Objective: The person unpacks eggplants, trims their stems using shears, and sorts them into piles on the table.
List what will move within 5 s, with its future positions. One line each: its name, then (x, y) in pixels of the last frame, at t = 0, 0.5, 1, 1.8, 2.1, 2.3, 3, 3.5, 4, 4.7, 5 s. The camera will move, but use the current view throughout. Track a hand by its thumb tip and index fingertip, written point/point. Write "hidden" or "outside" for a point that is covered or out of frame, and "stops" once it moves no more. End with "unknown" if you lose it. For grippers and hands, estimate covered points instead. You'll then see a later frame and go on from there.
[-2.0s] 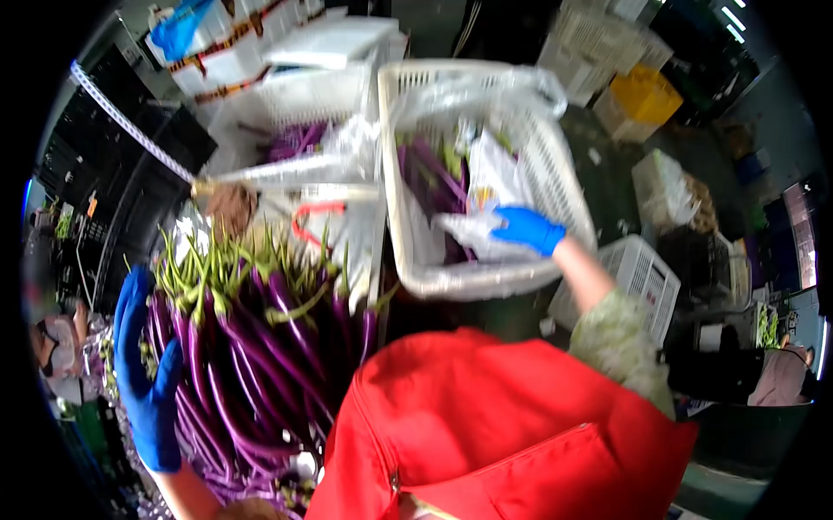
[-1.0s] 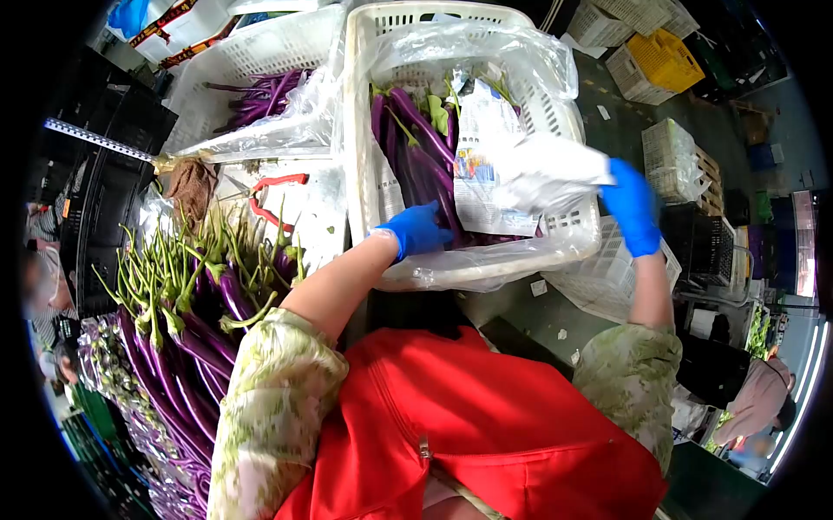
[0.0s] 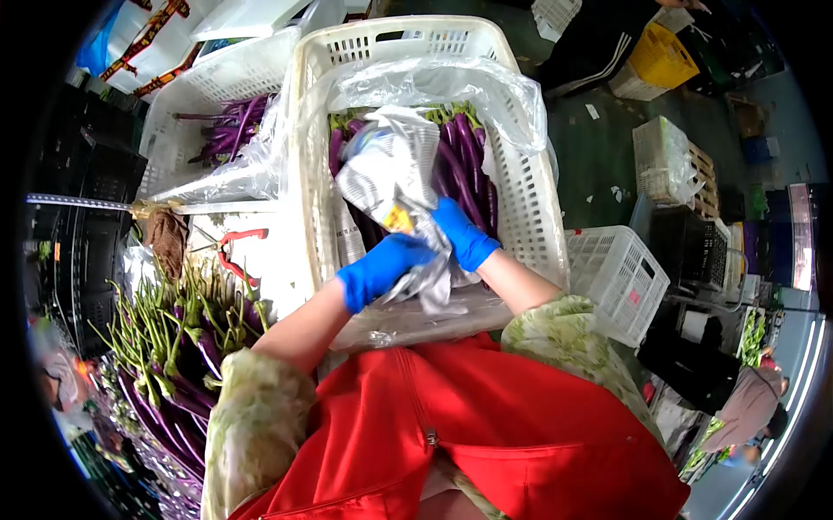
red-handled shears: (225, 244) (225, 244) (225, 244) (225, 244) (225, 244) (225, 244) (225, 244) (229, 244) (168, 231) (225, 420) (245, 423)
large printed newspaper sheet: (394, 182) (409, 210) (649, 50) hidden hidden hidden hidden hidden hidden hidden hidden
clear plastic crate liner: (436, 86) (436, 86) (436, 86) (436, 86) (436, 86) (364, 68) (429, 6) stops
left hand: (434, 258)/(440, 257) (422, 274)/(428, 249) (352, 276)/(344, 274) (396, 256)/(395, 234) (432, 291)/(437, 266) (412, 327)/(413, 287) (264, 482)/(254, 453) (258, 501)/(242, 475) (260, 497)/(241, 465) (267, 505)/(246, 472) (269, 489)/(245, 456)
right hand: (415, 207)/(404, 198) (455, 209)/(452, 204) (671, 86)/(682, 77) outside (418, 201)/(410, 190) (437, 51)/(436, 42) (218, 252)/(221, 238) (245, 238)/(250, 229) (198, 236)/(205, 224) (257, 439)/(242, 421) (260, 453)/(239, 428)

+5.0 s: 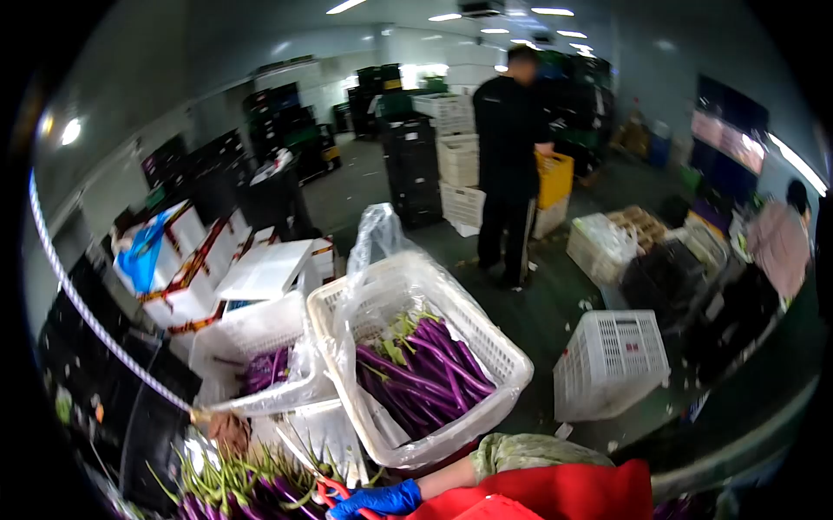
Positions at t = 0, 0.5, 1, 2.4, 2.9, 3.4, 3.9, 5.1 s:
red-handled shears: (323, 484) (360, 439) (298, 450) (267, 467) (253, 475) (263, 483) (288, 467) (284, 447)
pair of long purple eggplants: hidden hidden hidden (139, 500) (177, 504) (207, 519) outside hidden
left hand: (341, 514)/(323, 493) outside unknown
right hand: (335, 506)/(317, 501) (362, 458)/(356, 461) (304, 460)/(288, 454) (284, 489)/(256, 469) (272, 505)/(255, 498) (279, 509)/(270, 501) (307, 487)/(287, 471) (292, 472)/(279, 453)

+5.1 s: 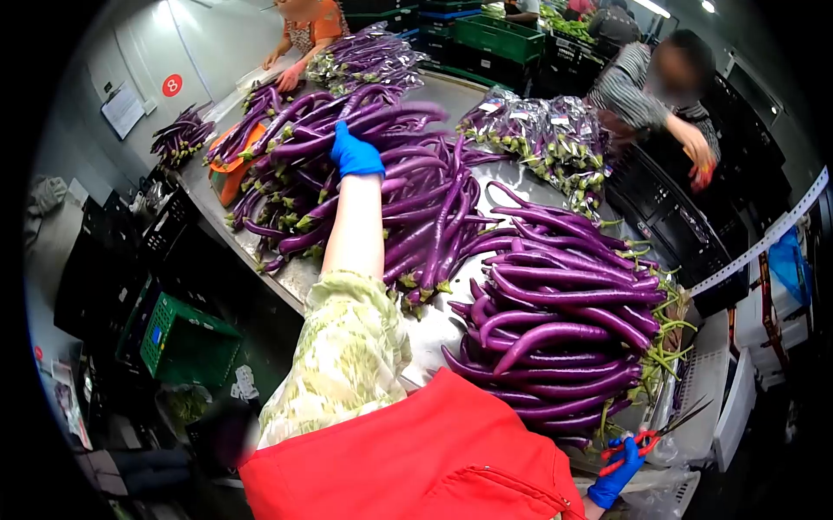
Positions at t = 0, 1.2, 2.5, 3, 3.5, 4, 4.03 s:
red-handled shears: (648, 438) (648, 459) (627, 462) (668, 441) (670, 448) (640, 443) (636, 443)
pair of slender purple eggplants: hidden (570, 223) (619, 241) (683, 188) (705, 361) (673, 372) (668, 371)
left hand: (335, 118)/(351, 119) (573, 217)/(563, 215) (595, 242)/(598, 238) (694, 221)/(701, 205) (684, 385)/(697, 375) (656, 394)/(660, 387) (655, 394)/(659, 386)
right hand: (630, 438)/(646, 425) (633, 453)/(645, 450) (622, 440)/(638, 437) (652, 444)/(673, 433) (649, 454)/(670, 444) (620, 453)/(637, 444) (617, 453)/(632, 444)

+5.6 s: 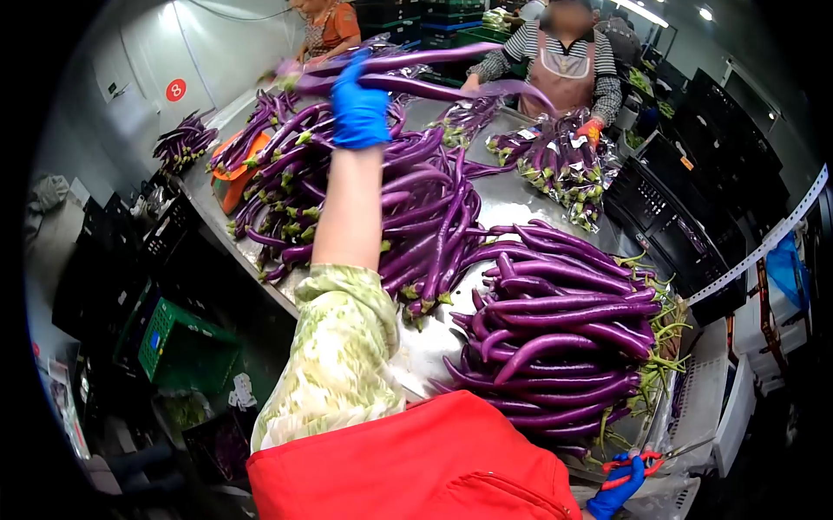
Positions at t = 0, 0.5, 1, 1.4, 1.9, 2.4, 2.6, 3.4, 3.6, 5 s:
red-handled shears: (649, 460) (651, 465) (643, 473) (637, 467) (666, 459) (705, 407) (692, 403) (690, 418) (700, 430) (675, 466)
bunch of three purple eggplants: hidden hidden (595, 258) (596, 262) (645, 221) (643, 350) (623, 363) (626, 404) (640, 426) (635, 442)
left hand: (379, 82)/(375, 55) (364, 66)/(377, 61) (579, 272)/(595, 258) (580, 264)/(591, 258) (625, 241)/(643, 207) (616, 367)/(650, 338) (597, 375)/(635, 343) (634, 410)/(637, 401) (627, 432)/(630, 422) (618, 460)/(642, 428)
right hand: (637, 456)/(647, 443) (635, 463)/(648, 452) (632, 468)/(642, 465) (626, 460)/(638, 457) (652, 456)/(660, 446) (702, 402)/(702, 390) (683, 398)/(686, 384) (685, 415)/(692, 405) (693, 420)/(695, 409) (662, 461)/(673, 449)

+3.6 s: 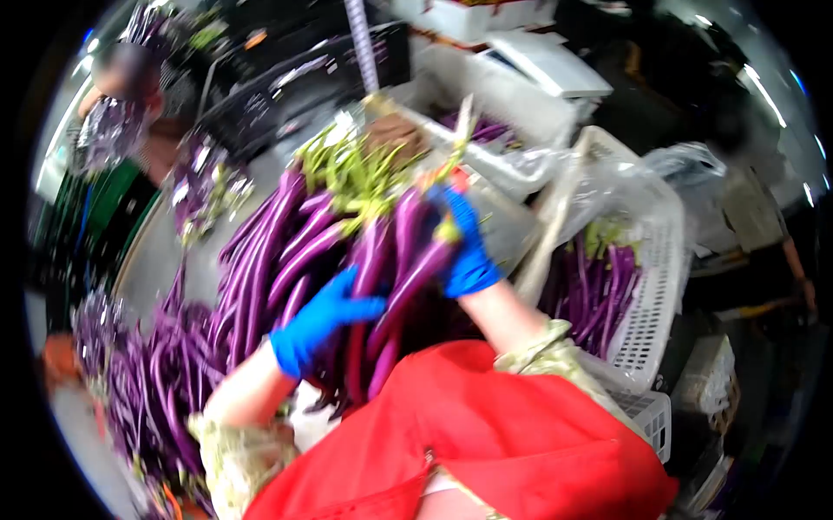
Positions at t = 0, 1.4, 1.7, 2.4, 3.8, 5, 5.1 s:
red-handled shears: (456, 175) (513, 207) (514, 210) (520, 257) (484, 280) (505, 282) (505, 284)
bunch of three purple eggplants: (388, 286) (446, 287) (458, 294) (393, 308) (414, 327) (419, 339) (417, 345)
left hand: (385, 309)/(396, 277) (428, 322)/(418, 255) (456, 339)/(440, 256) (414, 322)/(410, 224) (421, 362)/(415, 276) (440, 365)/(455, 297) (439, 369)/(454, 304)
right hand: (427, 189)/(414, 179) (483, 238)/(484, 204) (481, 239)/(493, 204) (517, 289)/(517, 243) (480, 319)/(468, 279) (512, 312)/(501, 273) (516, 314)/(506, 277)

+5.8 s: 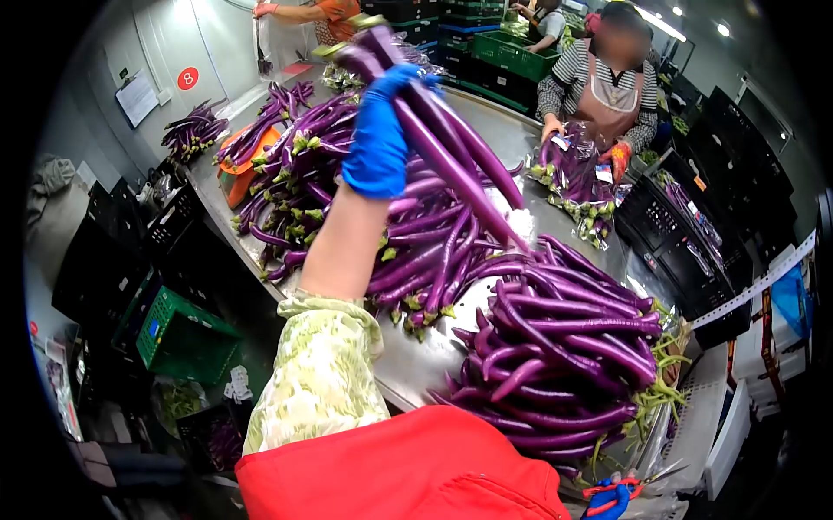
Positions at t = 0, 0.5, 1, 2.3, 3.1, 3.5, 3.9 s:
red-handled shears: (630, 486) (631, 473) (624, 485) (611, 513) (615, 503) (617, 505) (637, 477)
bunch of three purple eggplants: (423, 120) (324, 110) (323, 121) hidden hidden hidden hidden
bunch of long-stemmed purple eggplants: hidden hidden hidden (624, 320) (604, 296) (673, 313) (675, 392)
left hand: (413, 70)/(424, 73) (309, 98)/(317, 108) (468, 223)/(463, 199) (620, 346)/(630, 331) (594, 285)/(617, 272) (671, 332)/(673, 321) (658, 416)/(670, 396)
right hand: (618, 485)/(625, 475) (618, 465)/(622, 458) (619, 469)/(626, 460) (606, 513)/(614, 503) (593, 505)/(614, 490) (594, 509)/(620, 493) (610, 491)/(637, 470)

